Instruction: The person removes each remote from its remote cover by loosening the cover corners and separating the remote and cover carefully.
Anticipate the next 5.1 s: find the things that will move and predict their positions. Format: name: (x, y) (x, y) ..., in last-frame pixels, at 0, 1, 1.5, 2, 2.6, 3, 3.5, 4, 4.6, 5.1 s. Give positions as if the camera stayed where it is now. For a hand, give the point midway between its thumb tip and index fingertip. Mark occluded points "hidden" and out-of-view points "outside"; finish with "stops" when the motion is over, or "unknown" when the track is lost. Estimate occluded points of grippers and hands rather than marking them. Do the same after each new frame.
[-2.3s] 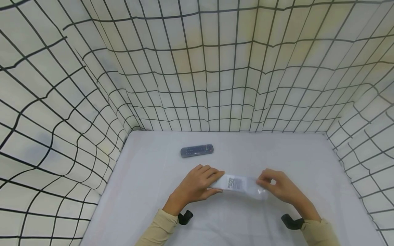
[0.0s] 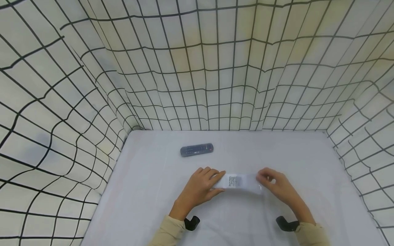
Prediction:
white remote control: (224, 182) (223, 184) (223, 184) (217, 183) (194, 180) (187, 186) (182, 193) (184, 190) (187, 180) (192, 177)
translucent remote cover: (251, 182) (249, 180) (249, 180) (253, 176) (283, 174) (284, 165) (284, 152) (286, 146) stops
left hand: (217, 181) (217, 182) (218, 183) (209, 181) (189, 179) (181, 186) (177, 193) (179, 188) (181, 179) (187, 176)
right hand: (248, 176) (244, 174) (245, 174) (256, 169) (284, 168) (285, 161) (284, 148) (283, 142) stops

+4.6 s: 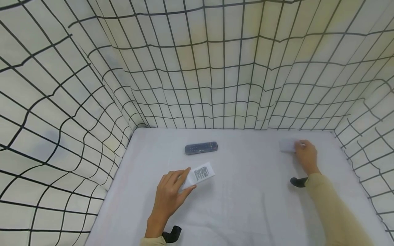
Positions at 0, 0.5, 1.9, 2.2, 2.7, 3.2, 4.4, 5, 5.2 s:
white remote control: (191, 178) (197, 175) (206, 177) (207, 176) (213, 175) (220, 175) (236, 169) (240, 173) (241, 172)
left hand: (186, 177) (191, 174) (200, 177) (202, 176) (206, 175) (214, 174) (228, 170) (232, 170) (232, 168)
right hand: (289, 141) (290, 142) (291, 142) (292, 142) (285, 145) (276, 152) (260, 156) (248, 159) (246, 157)

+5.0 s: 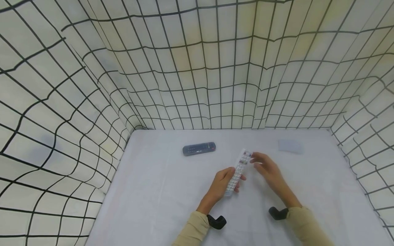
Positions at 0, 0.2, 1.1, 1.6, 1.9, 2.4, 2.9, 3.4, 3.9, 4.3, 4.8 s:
white remote control: (238, 172) (238, 171) (237, 165) (236, 159) (236, 157) (238, 154) stops
left hand: (230, 170) (230, 168) (227, 159) (226, 154) (225, 152) (227, 151) stops
right hand: (245, 158) (244, 157) (239, 150) (236, 148) stops

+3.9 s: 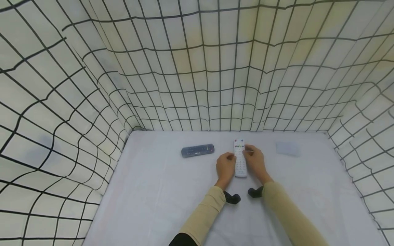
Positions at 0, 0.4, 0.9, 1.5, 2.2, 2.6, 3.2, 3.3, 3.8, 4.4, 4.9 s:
left hand: (227, 154) (227, 155) (227, 155) (226, 155) (219, 151) (211, 149) (197, 148) (195, 148) (192, 150) (189, 150) (188, 150)
right hand: (236, 148) (236, 149) (236, 149) (236, 148) (229, 144) (220, 144) (207, 146) (206, 146) (204, 146) stops

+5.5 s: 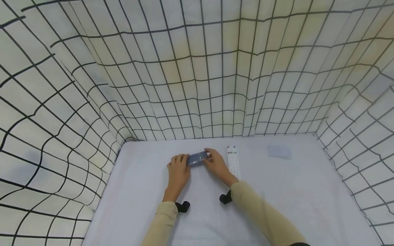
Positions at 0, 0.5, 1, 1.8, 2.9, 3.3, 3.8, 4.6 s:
black remote in translucent cover: (193, 161) (194, 162) (201, 164) (210, 164) (208, 172) (205, 176) (203, 175) (203, 168)
left hand: (181, 160) (184, 163) (190, 166) (201, 164) (200, 172) (198, 173) (197, 174) (194, 169)
right hand: (197, 155) (199, 154) (205, 154) (211, 152) (204, 167) (199, 172) (199, 174) (200, 169)

